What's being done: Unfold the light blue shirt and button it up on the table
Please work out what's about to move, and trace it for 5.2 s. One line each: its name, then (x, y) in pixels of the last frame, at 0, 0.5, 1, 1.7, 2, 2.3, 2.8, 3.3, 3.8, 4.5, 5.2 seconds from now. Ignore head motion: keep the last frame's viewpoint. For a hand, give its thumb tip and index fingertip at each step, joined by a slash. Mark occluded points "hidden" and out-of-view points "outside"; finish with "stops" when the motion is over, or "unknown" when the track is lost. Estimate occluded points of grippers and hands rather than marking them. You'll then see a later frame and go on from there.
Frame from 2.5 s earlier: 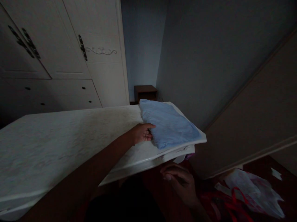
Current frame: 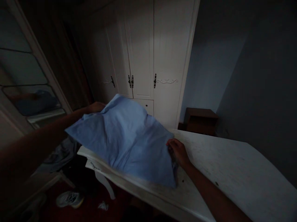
light blue button-up shirt: (130, 137) (132, 152) (134, 146) (126, 140) (122, 144) (125, 143) (118, 157) (118, 164) (118, 165) (116, 159) (122, 165)
right hand: (169, 139)/(167, 144) (163, 144)/(168, 139) (166, 135)/(168, 129) (168, 167)/(168, 169) (169, 151)/(166, 149) (151, 148)/(149, 144) (140, 199)/(139, 203) (144, 143)/(136, 130) (147, 110)/(145, 109) (131, 165)/(132, 149) (134, 158)/(134, 161)

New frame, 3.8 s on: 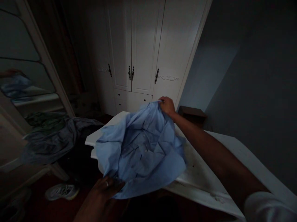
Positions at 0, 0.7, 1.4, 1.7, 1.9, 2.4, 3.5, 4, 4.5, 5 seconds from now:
left hand: (111, 195)/(125, 184) (129, 165)/(129, 153) (136, 145)/(144, 145) (105, 125)/(103, 126) (104, 132)/(102, 132) (123, 145)/(122, 141) (142, 178)/(143, 174) (131, 174)/(133, 167) (140, 172)/(138, 159) (142, 169)/(140, 160)
right hand: (160, 103)/(157, 102) (147, 153)/(145, 139) (150, 147)/(148, 149) (141, 140)/(137, 132) (136, 147)/(133, 138) (173, 143)/(169, 143) (140, 176)/(139, 168) (140, 164)/(137, 168) (140, 161)/(140, 164) (141, 164)/(142, 165)

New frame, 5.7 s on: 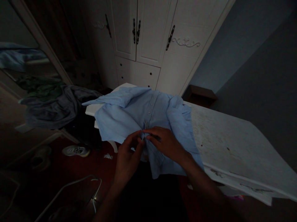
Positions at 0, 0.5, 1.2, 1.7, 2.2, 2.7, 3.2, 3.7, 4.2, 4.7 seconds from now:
light blue button-up shirt: (148, 123) (148, 123) (151, 121) (153, 121) (152, 121) (153, 121) (151, 121) stops
left hand: (143, 141)/(142, 132) (143, 139)/(144, 133) (146, 132)/(146, 129) (148, 130)/(148, 126) (150, 128)/(147, 126) (149, 128)/(147, 125) (149, 129)/(149, 125) (135, 138)/(135, 138) (150, 123)/(150, 122) (152, 123)/(150, 120)
right hand: (147, 136)/(140, 133) (148, 134)/(145, 135) (149, 130)/(149, 131) (150, 127)/(149, 128) (149, 127)/(148, 127) (150, 125)/(148, 127) (150, 127)/(148, 128) (157, 124)/(158, 127) (158, 124)/(160, 128) (148, 124)/(151, 120)

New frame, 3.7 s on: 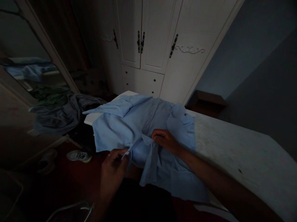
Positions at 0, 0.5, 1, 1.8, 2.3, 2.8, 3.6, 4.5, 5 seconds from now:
light blue button-up shirt: (146, 134) (147, 135) (148, 134) (146, 133) (147, 134) (147, 134) (147, 135) (151, 139) (149, 136)
left hand: (128, 153)/(129, 153) (147, 136)/(148, 134) (149, 135)/(148, 132) (146, 135)/(147, 132) (147, 134)/(146, 133) (147, 134)/(146, 133) (140, 131)/(142, 132) (149, 120)/(151, 119) (150, 122)/(151, 122)
right hand: (154, 138)/(154, 141) (154, 139)/(157, 142) (145, 137)/(149, 132) (149, 134)/(147, 129) (149, 133)/(143, 131) (149, 133)/(145, 133) (148, 134)/(148, 136) (162, 128)/(163, 126) (151, 125)/(150, 116)

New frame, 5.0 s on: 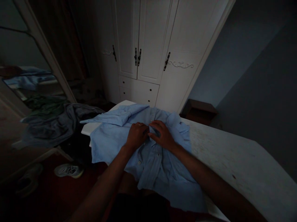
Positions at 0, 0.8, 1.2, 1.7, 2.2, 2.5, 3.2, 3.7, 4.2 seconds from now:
left hand: (148, 131)/(149, 131) (148, 129)/(150, 132) (148, 130)/(151, 132) (148, 130)/(150, 133) (148, 131)/(151, 133) (148, 129)/(150, 131) (149, 138)/(148, 140) (148, 145)/(146, 147) (156, 137)/(152, 134)
right hand: (149, 134)/(149, 125) (154, 130)/(149, 126) (149, 133)/(148, 129) (151, 132)/(146, 130) (150, 132)/(147, 131) (154, 128)/(151, 128) (160, 127)/(160, 127) (155, 140)/(154, 137) (159, 134)/(156, 134)

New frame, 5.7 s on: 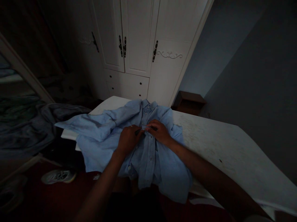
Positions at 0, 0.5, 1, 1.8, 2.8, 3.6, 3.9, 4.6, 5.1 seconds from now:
left hand: (144, 130)/(143, 131) (142, 131)/(143, 130) (139, 132)/(142, 130) (139, 132)/(142, 131) (142, 132)/(144, 129) (140, 131)/(143, 131) (140, 132)/(142, 132) (140, 131)/(141, 130) (150, 124)/(147, 120)
right hand: (145, 127)/(145, 129) (145, 131)/(139, 130) (142, 132)/(140, 130) (142, 134)/(139, 128) (144, 131)/(142, 130) (144, 132)/(138, 130) (143, 132)/(139, 131) (156, 126)/(155, 126) (161, 125)/(161, 125)

